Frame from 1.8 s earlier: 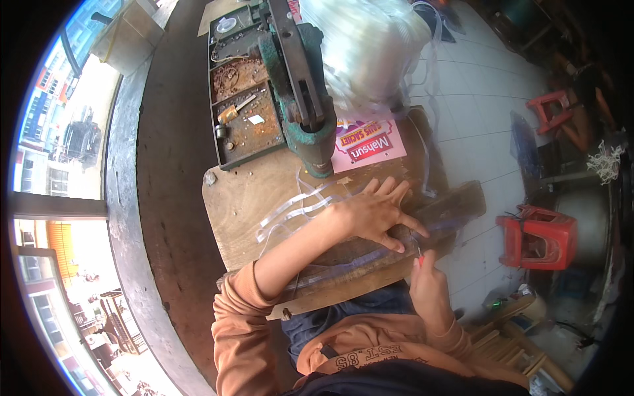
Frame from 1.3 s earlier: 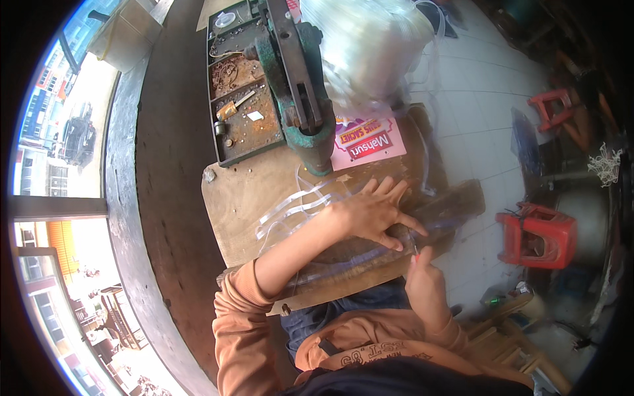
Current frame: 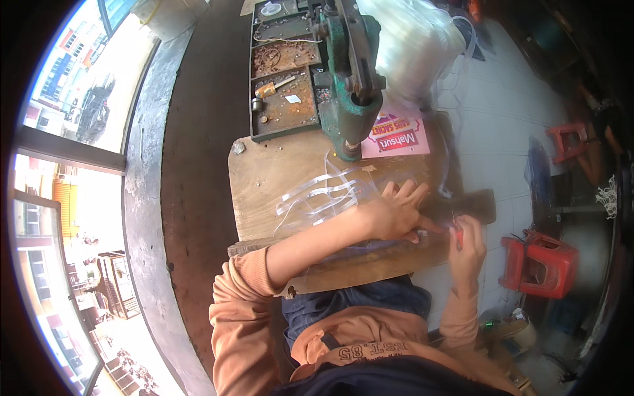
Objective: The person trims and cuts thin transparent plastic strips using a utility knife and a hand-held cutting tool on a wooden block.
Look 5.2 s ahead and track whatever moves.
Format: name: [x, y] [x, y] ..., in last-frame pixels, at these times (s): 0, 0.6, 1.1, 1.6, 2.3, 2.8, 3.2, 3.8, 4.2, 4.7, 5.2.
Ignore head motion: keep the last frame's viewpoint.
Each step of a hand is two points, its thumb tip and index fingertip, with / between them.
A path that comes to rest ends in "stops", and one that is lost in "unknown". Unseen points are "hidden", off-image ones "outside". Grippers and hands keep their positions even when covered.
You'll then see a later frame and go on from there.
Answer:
red utility knife: [459, 236] [474, 231] [473, 238] [461, 236] [465, 234] [442, 257] [414, 272] [469, 254] [544, 236] [545, 195] [558, 191]
long transparent plastic strip: [452, 218] [460, 209] [460, 211] [448, 211] [452, 206] [412, 229] [378, 261] [414, 259] [477, 252] [487, 242] [456, 235]
short transparent plastic strip: [365, 247] [340, 255] [330, 258] [207, 281] [329, 198] [336, 195] stops
left hand: [417, 241]/[443, 230] [408, 246]/[414, 228] [402, 257]/[416, 222] [168, 266]/[162, 237] [417, 203]/[426, 173] [378, 243]/[378, 211] [363, 261]/[363, 245] [362, 260]/[358, 254] [417, 273]/[415, 266] [428, 282]/[429, 277] [365, 267]/[360, 262]
right hand: [453, 231]/[459, 222] [470, 228]/[474, 224] [468, 231]/[470, 228] [454, 231]/[455, 228] [461, 228]/[462, 226] [425, 243]/[427, 243] [394, 262]/[393, 261] [457, 259]/[466, 248] [539, 233]/[547, 227] [543, 184]/[551, 189] [538, 182]/[549, 176]

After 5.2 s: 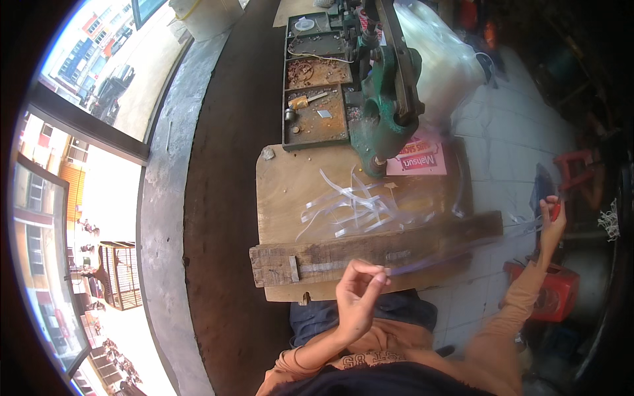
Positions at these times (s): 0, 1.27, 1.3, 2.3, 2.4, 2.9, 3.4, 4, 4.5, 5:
red utility knife: [555, 210] [408, 266] [408, 266] [356, 290] [356, 296] [325, 277] [317, 273] [308, 275] [408, 263] [523, 225]
long transparent plastic strip: [461, 249] [366, 257] [366, 257] [334, 283] [335, 288] [309, 276] [355, 244] [350, 247] [361, 269] [413, 260]
left hand: [379, 275]/[375, 271] [350, 293]/[340, 283] [349, 294]/[339, 283] [319, 289]/[317, 285] [321, 290]/[319, 287] [290, 287]/[288, 282] [317, 301]/[314, 293] [339, 306]/[315, 286] [316, 301]/[316, 273] [306, 301]/[331, 271]
right hand: [536, 202]/[546, 197] [363, 293]/[358, 275] [363, 293]/[358, 276] [343, 288]/[337, 277] [343, 292]/[339, 282] [318, 280]/[322, 268] [315, 278]/[320, 266] [314, 277]/[319, 271] [396, 265]/[404, 259] [508, 237]/[514, 235]

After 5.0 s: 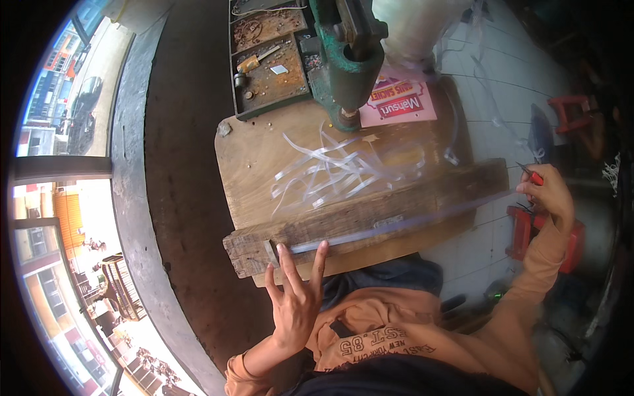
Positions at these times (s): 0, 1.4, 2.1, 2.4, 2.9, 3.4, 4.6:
red utility knife: [535, 177] [481, 206] [500, 251] [505, 250] [488, 267] [493, 273] [498, 276]
long transparent plastic strip: [411, 223] [388, 221] [385, 223] [384, 223] [381, 223] [388, 220] [397, 219]
left hand: [299, 279]/[319, 244] [299, 273]/[324, 240] [300, 273]/[323, 240] [299, 272]/[322, 239] [293, 274]/[319, 241] [293, 277]/[317, 241] [332, 256]/[353, 216]
right hand: [519, 190]/[526, 188] [487, 206]/[487, 178] [469, 217]/[461, 184] [470, 221]/[459, 186] [453, 237]/[424, 210] [461, 239]/[447, 201] [464, 247]/[433, 210]

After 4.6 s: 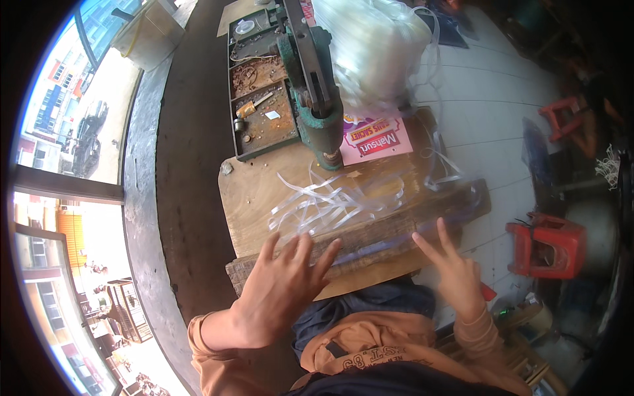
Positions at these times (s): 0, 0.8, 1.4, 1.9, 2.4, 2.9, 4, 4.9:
red utility knife: [485, 291] [454, 274] [431, 261] [427, 253] [427, 252] [422, 252] [453, 227] [452, 230]
long transparent plastic strip: [381, 246] [424, 227] [445, 222] [445, 223] [447, 223] [449, 220] [459, 200] [463, 202]
short transparent plastic strip: hidden hidden hidden hidden hidden [360, 254] [357, 254] [320, 267]
left hand: [322, 279]/[339, 244] [407, 248]/[428, 230] [407, 248]/[431, 230] [407, 248]/[433, 230] [407, 250]/[433, 230] [404, 250]/[430, 232] [405, 241]/[433, 226] [399, 267]/[416, 243]
right hand: [452, 267]/[417, 236] [450, 258]/[436, 233] [427, 261]/[433, 258] [421, 256]/[428, 254] [422, 255]/[428, 255] [417, 255]/[425, 256] [447, 222]/[448, 212] [445, 226]/[451, 219]

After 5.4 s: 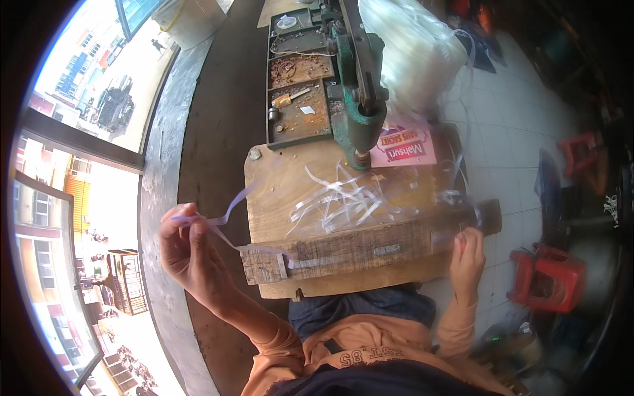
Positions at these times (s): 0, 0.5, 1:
red utility knife: [463, 243] [460, 251] [417, 279]
long transparent plastic strip: [475, 217] [468, 219] [429, 246]
short transparent plastic strip: [218, 220] [349, 205] [357, 208]
left hand: [195, 222]/[184, 211] [395, 220]/[407, 199] [389, 281]/[391, 272]
right hand: [457, 239]/[463, 234] [452, 246]/[457, 242] [407, 279]/[413, 270]

